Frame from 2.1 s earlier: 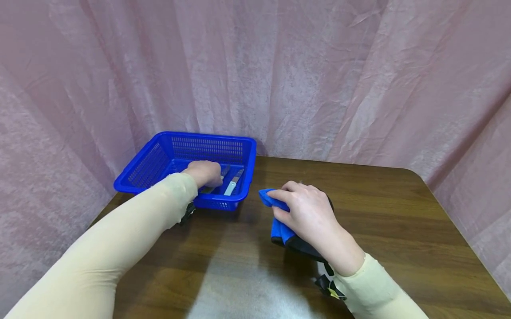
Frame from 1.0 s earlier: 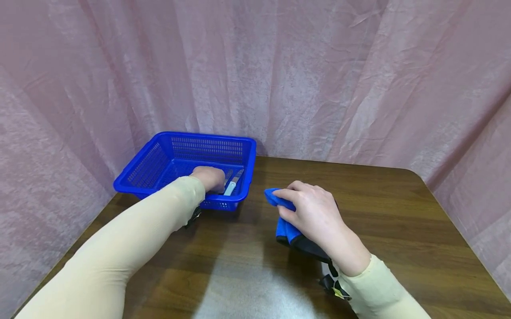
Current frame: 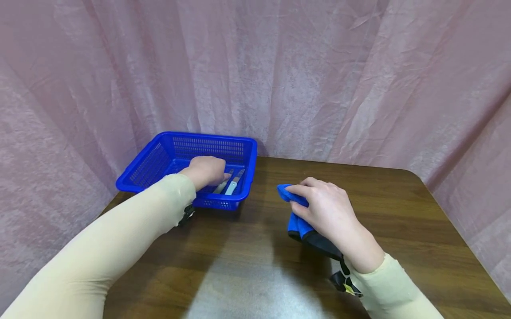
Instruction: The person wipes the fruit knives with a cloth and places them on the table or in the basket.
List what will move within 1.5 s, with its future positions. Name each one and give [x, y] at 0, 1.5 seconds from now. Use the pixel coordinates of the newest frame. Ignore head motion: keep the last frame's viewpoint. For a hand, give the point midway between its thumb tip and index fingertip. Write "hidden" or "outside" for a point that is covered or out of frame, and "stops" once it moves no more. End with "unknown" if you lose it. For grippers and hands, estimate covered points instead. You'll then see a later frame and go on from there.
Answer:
blue cloth with black trim: [303, 224] [345, 229]
left hand: [222, 176] [253, 166]
right hand: [288, 195] [331, 199]

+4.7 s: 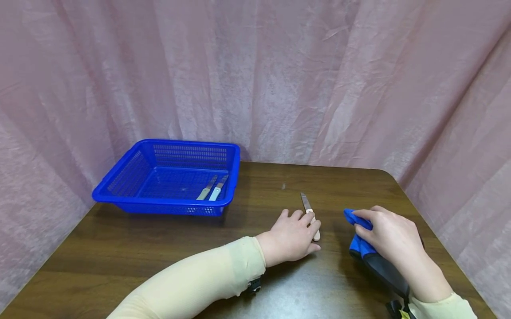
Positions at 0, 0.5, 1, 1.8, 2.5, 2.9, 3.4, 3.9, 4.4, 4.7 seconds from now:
cream-handled fruit knife: [310, 214] [310, 215] [306, 216] [291, 218] [290, 217] [288, 218] [289, 218] [289, 220] [289, 204] [285, 198]
blue cloth with black trim: [364, 245] [364, 246] [365, 247] [353, 245] [347, 243] [345, 242] [345, 242] [344, 242] [343, 237] [340, 233]
left hand: [314, 235] [317, 240] [312, 242] [291, 243] [286, 229] [282, 226] [281, 225] [276, 220] [274, 206] [275, 199]
right hand: [352, 219] [351, 219] [351, 220] [340, 218] [332, 216] [330, 215] [330, 215] [330, 216] [328, 208] [326, 202]

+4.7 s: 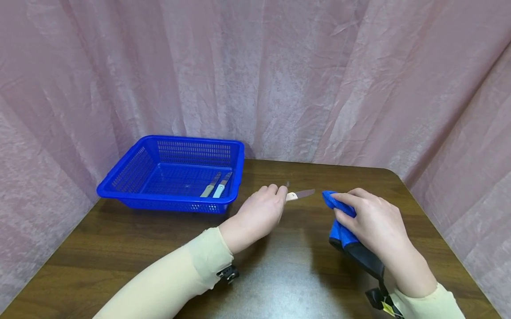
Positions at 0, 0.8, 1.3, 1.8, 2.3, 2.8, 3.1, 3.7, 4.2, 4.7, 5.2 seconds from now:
cream-handled fruit knife: [291, 197] [271, 196] [263, 194] [262, 194] [262, 196] [262, 196] [262, 196] [261, 193] stops
blue cloth with black trim: [346, 233] [323, 228] [310, 224] [301, 224] [296, 228] [296, 228] [296, 228] [300, 225] [304, 221] [309, 220] [312, 218]
left hand: [280, 198] [260, 199] [253, 197] [252, 198] [252, 199] [253, 199] [253, 198] [250, 196] stops
right hand: [331, 201] [307, 195] [294, 193] [284, 194] [278, 197] [278, 197] [279, 197] [284, 194] [289, 191] [294, 188] [298, 187]

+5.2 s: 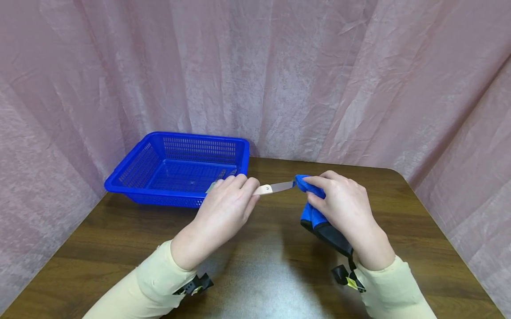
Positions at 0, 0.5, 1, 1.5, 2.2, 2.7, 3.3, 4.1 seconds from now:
blue cloth with black trim: [317, 216] [314, 216] [303, 225] [301, 228] [305, 224] [310, 220] [314, 218] [319, 215]
right hand: [304, 185] [301, 185] [287, 193] [285, 196] [290, 192] [296, 189] [302, 186] [308, 184]

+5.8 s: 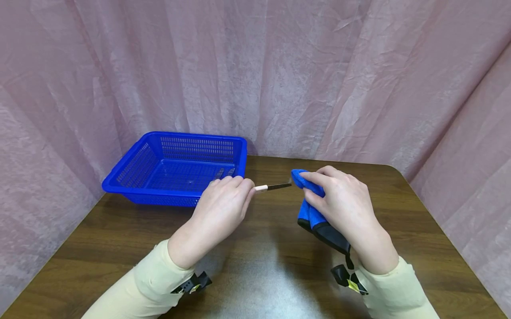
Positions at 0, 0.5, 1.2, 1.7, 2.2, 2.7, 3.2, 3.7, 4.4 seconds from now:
blue cloth with black trim: [315, 214] [313, 215] [308, 220] [301, 226] [298, 228] [298, 228] [300, 226] [302, 224] [307, 220]
right hand: [301, 181] [300, 181] [292, 187] [284, 193] [282, 195] [281, 195] [283, 194] [287, 192] [292, 188]

